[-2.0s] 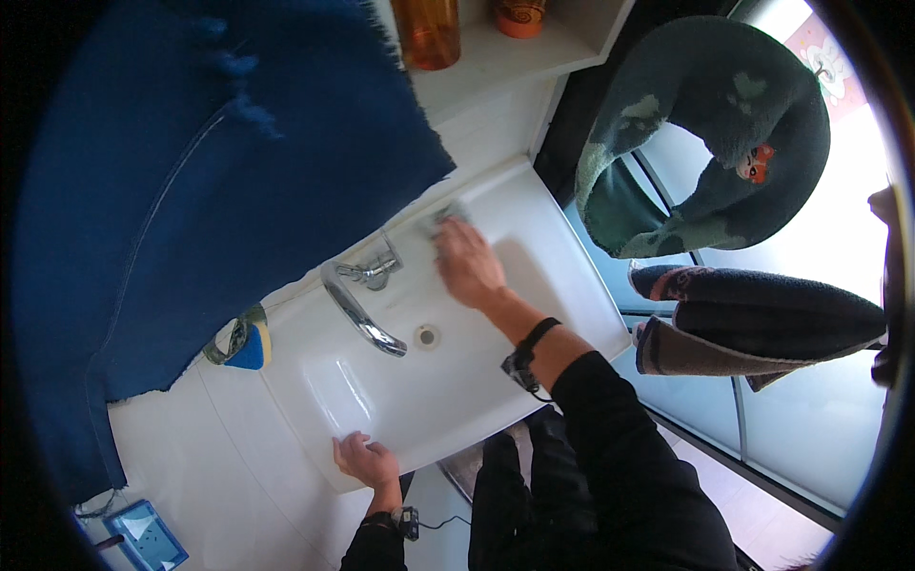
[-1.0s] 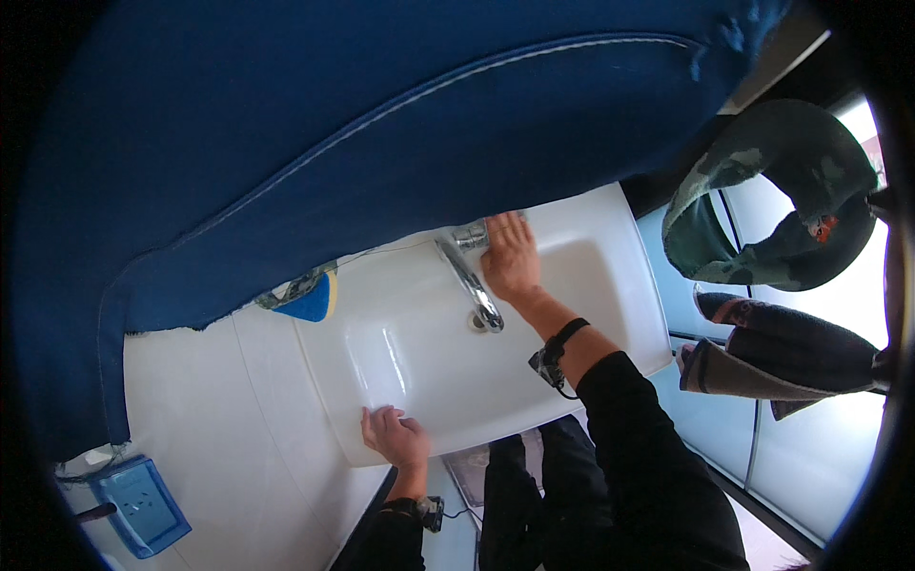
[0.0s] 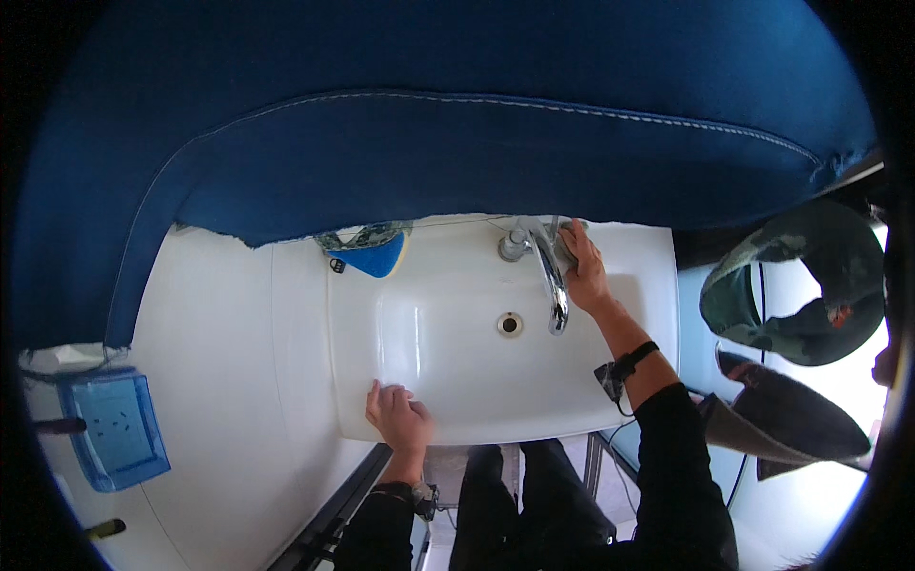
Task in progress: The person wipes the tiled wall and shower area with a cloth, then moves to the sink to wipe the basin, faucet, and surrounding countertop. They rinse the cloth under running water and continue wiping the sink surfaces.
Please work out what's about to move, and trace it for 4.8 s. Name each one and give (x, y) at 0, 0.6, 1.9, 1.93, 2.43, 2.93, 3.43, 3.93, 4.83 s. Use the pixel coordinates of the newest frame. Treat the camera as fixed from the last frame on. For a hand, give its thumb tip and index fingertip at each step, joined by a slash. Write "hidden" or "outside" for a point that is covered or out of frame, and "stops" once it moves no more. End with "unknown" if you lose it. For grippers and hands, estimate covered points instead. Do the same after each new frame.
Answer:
grey-green cleaning cloth: (565, 246) (558, 265) (556, 264) (556, 264) (560, 268) (570, 245) (579, 223) (554, 238) (548, 242)
left hand: (407, 403)/(408, 396) (403, 405)/(405, 398) (448, 277)/(456, 245) (454, 265)/(463, 233) (471, 244)/(506, 226) (466, 251)/(492, 221) (481, 254)/(507, 218) (447, 254)/(475, 234) (476, 245)/(502, 223)
right hand: (574, 263)/(576, 217) (557, 250)/(551, 221) (611, 261)/(613, 252) (610, 262)/(613, 253) (565, 285)/(574, 268) (578, 238)/(570, 218) (562, 267)/(554, 227) (630, 282)/(629, 255) (629, 285)/(624, 265)

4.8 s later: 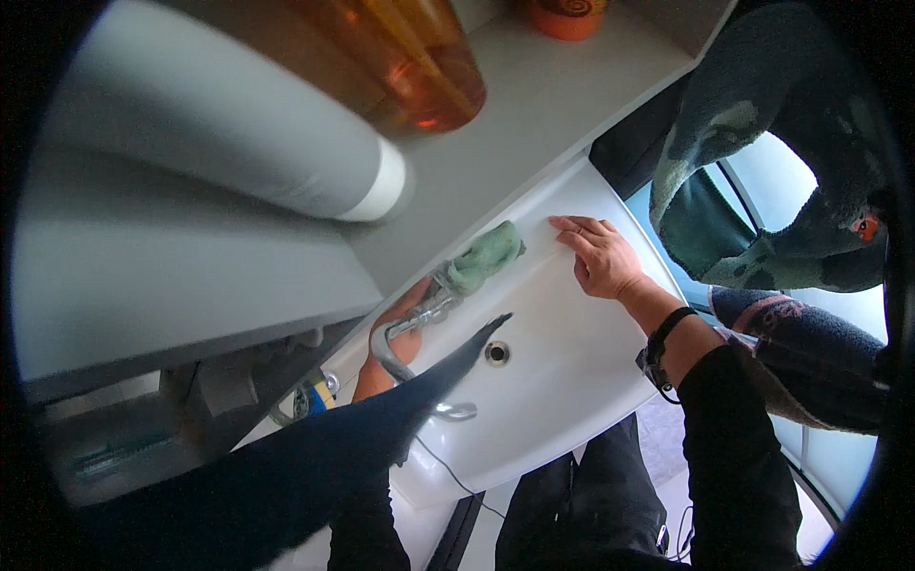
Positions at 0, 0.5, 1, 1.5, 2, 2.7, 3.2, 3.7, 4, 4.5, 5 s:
grey-green cleaning cloth: (482, 258) (415, 297) (403, 312) (410, 299) (404, 294) (414, 283) (401, 354) (331, 332) (353, 327) (334, 322) (349, 318)
left hand: (414, 313)/(423, 279) (380, 367)/(360, 340) (397, 343)/(378, 331) (403, 333)/(409, 301) (406, 336)/(412, 301) (416, 329)/(421, 294) (378, 350)/(366, 332) (327, 345)/(325, 337) (352, 329)/(340, 324) (328, 321)/(330, 311) (354, 324)/(337, 325)

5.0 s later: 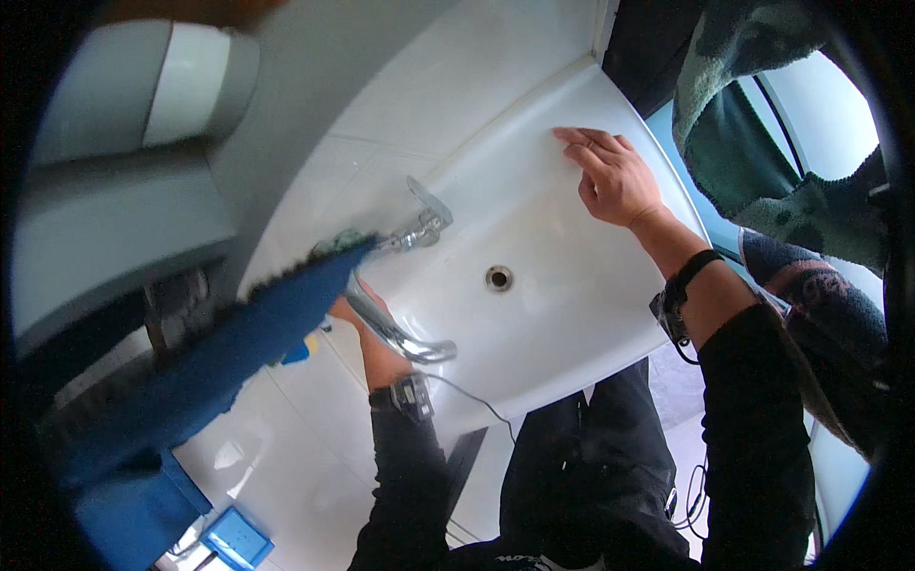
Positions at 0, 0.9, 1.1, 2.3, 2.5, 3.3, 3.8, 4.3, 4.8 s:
grey-green cleaning cloth: (343, 246) (453, 257) (530, 301) (481, 160) (479, 176) (504, 174) (468, 205) (492, 209) (492, 260)
left hand: (347, 252)/(330, 254) (461, 256)/(464, 259) (500, 310)/(513, 297) (478, 383)/(474, 377) stops
right hand: (593, 169)/(572, 152) (581, 170)/(558, 145) (524, 270)/(524, 250) (479, 210)/(474, 192) (482, 204)/(477, 177) (480, 235)/(466, 202) (453, 231)/(461, 207) (463, 227)/(455, 212) (486, 230)/(483, 231)

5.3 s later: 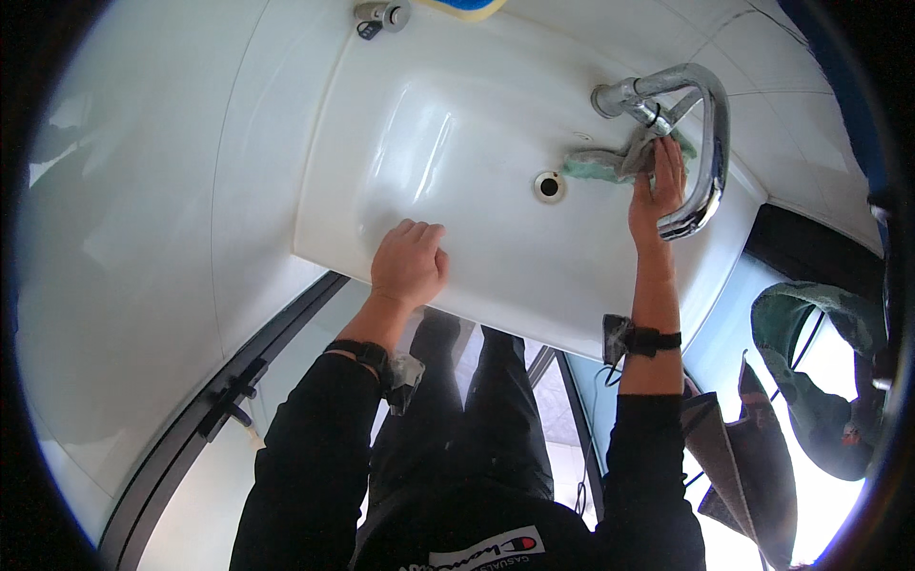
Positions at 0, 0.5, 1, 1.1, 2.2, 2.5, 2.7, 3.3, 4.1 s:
grey-green cleaning cloth: (629, 158) (610, 150) (609, 151) (608, 150) (593, 134) (567, 98) (558, 104) (605, 149) (595, 148)
right hand: (641, 169)/(657, 138) (621, 147)/(639, 115) (599, 155)/(628, 122) (600, 159)/(626, 124) (573, 168)/(579, 126) (530, 118)/(561, 75) (543, 140)/(569, 90) (645, 174)/(642, 125) (622, 173)/(619, 123)

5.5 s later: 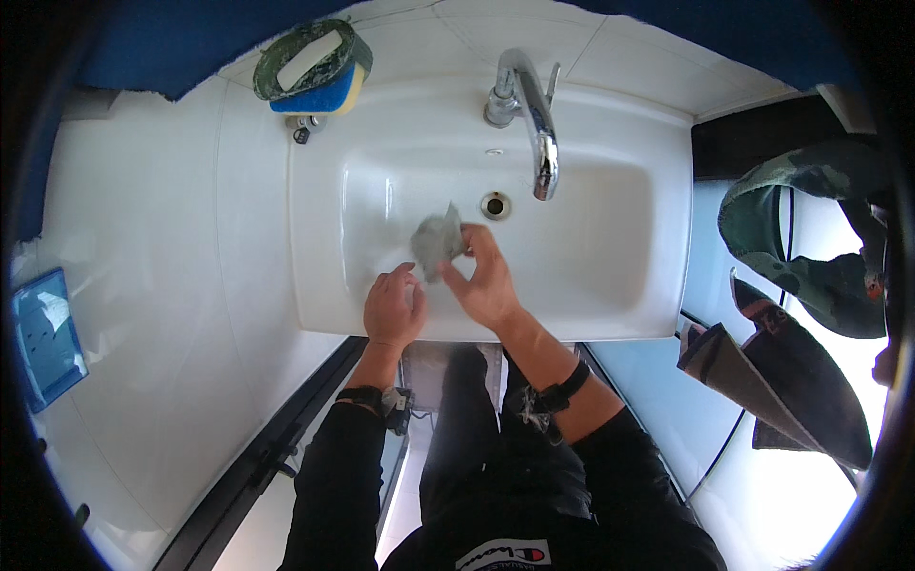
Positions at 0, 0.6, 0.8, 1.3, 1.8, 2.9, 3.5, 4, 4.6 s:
grey-green cleaning cloth: (437, 241) (480, 284) (458, 260) (408, 141) (451, 138) (457, 141) (421, 133) (442, 123) (450, 120)
left hand: (419, 287)/(415, 270) (428, 293)/(461, 279) (430, 276)/(442, 261) (446, 157)/(436, 140) (475, 125)/(478, 107) (457, 128)/(457, 119) (440, 151)/(443, 130) (475, 125)/(470, 112) (471, 140)/(477, 107)
right hand: (443, 265)/(455, 244) (459, 322)/(448, 296) (487, 335)/(468, 311) (649, 207)/(658, 169) (649, 209)/(660, 168) (638, 212)/(654, 174) (648, 215)/(661, 177) stops

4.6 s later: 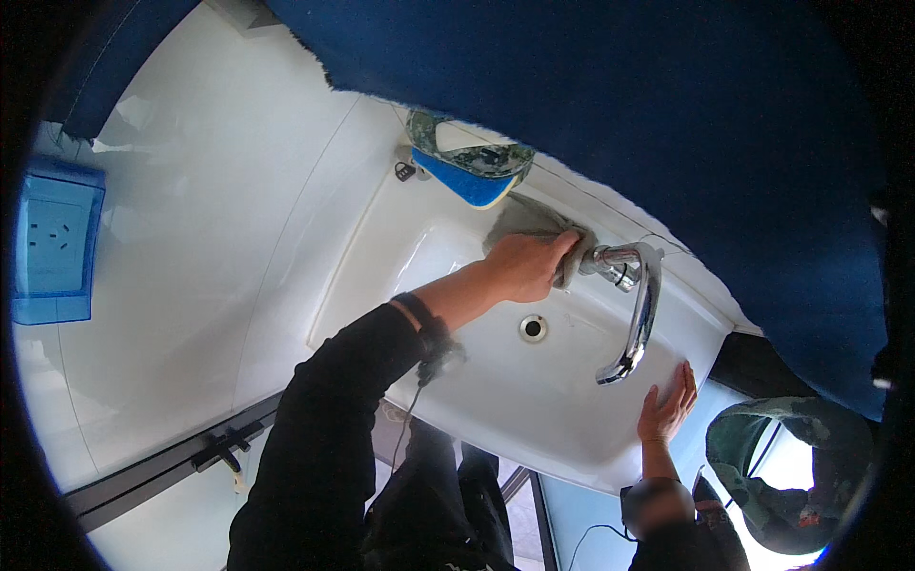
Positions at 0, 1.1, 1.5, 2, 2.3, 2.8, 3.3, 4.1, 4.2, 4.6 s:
grey-green cleaning cloth: (540, 236) (554, 253) (548, 240) (545, 242) (553, 248) (554, 240) (554, 254) (557, 277) (557, 277) (535, 237)
left hand: (549, 265)/(569, 237) (571, 262)/(607, 227) (561, 264)/(586, 215) (548, 267)/(565, 224) (573, 272)/(606, 236) (578, 270)/(585, 231) (568, 253)/(570, 208) (566, 224)/(571, 217) (575, 214)/(574, 199) (570, 281)/(571, 238)

